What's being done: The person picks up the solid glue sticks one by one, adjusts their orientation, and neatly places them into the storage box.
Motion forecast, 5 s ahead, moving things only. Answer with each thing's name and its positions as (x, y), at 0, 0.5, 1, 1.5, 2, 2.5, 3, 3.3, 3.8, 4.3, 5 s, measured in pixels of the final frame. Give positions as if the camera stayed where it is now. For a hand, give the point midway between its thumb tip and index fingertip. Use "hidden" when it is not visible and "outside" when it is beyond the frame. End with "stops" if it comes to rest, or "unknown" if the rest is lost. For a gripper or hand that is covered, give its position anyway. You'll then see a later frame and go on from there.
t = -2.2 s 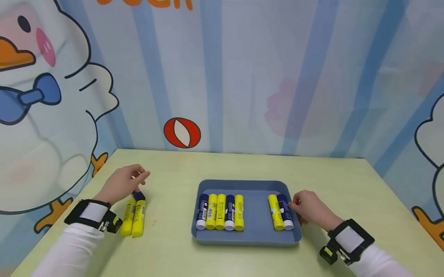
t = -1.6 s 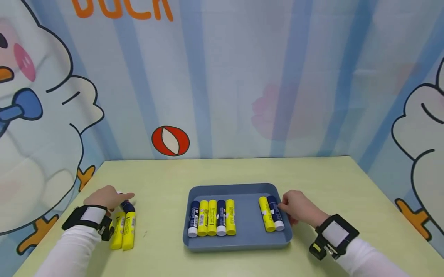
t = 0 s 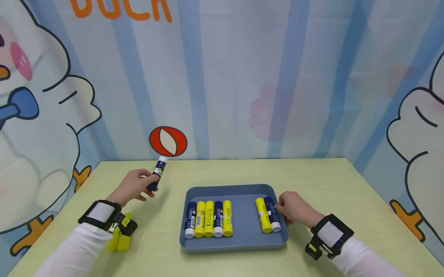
navy blue glue stick with white base: (157, 174) (195, 179) (228, 200) (231, 205) (233, 206) (242, 200) (252, 201) (250, 206) (251, 208) (252, 211) (254, 216)
left hand: (162, 176) (194, 184) (218, 198) (225, 202) (228, 202) (196, 190) (187, 207) stops
right hand: (273, 205) (272, 205) (256, 190) (235, 201) (237, 206) (247, 202) (256, 205) (254, 209) (252, 212) (251, 215) (251, 211)

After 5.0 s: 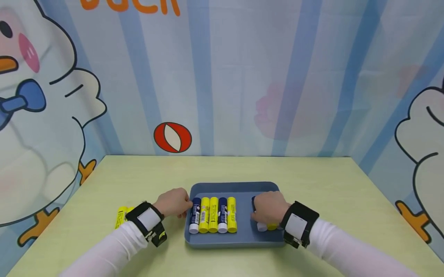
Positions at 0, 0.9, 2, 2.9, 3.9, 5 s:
yellow glue stick: (120, 217) (120, 217) (120, 217) (119, 225) (120, 199) (208, 183)
left hand: (192, 204) (192, 204) (133, 198) (126, 219) (129, 197) (203, 183)
right hand: (255, 209) (278, 199) (276, 202) (276, 202) (276, 202) (274, 188)

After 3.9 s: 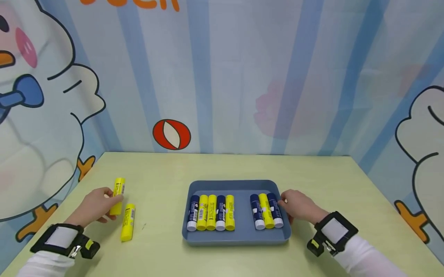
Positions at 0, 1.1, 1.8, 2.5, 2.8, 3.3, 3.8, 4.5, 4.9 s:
yellow glue stick: (117, 196) (206, 180) (228, 196) (233, 196) (249, 184) (253, 197) (248, 203) (246, 208) (246, 209)
left hand: (127, 194) (202, 181) (223, 193) (220, 190) (194, 178) (191, 199) (191, 201) unknown
right hand: (275, 200) (273, 186) (234, 189) (239, 195) (252, 189) (256, 200) (250, 206) (244, 212) (245, 211)

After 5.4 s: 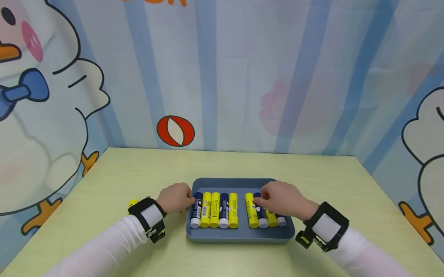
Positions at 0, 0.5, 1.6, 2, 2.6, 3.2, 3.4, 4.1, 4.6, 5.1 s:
yellow glue stick: (132, 204) (132, 204) (132, 204) (131, 219) (131, 212) (144, 184) (161, 179) (209, 178) (225, 193) (233, 199)
left hand: (193, 199) (193, 198) (137, 199) (139, 209) (140, 205) (153, 178) (168, 175) (208, 179) (223, 192) (227, 196)
right hand: (258, 200) (278, 190) (277, 199) (277, 199) (277, 199) (277, 200) (278, 197) (252, 181) (235, 185) (236, 197)

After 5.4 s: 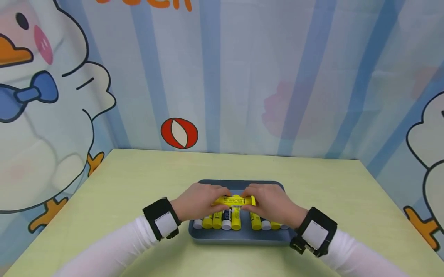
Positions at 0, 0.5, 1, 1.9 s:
yellow glue stick: (235, 201) (257, 192) (254, 201) (245, 210)
left hand: (228, 197) (197, 185) (198, 200) (198, 199)
right hand: (240, 199) (260, 196) (257, 202) (245, 211)

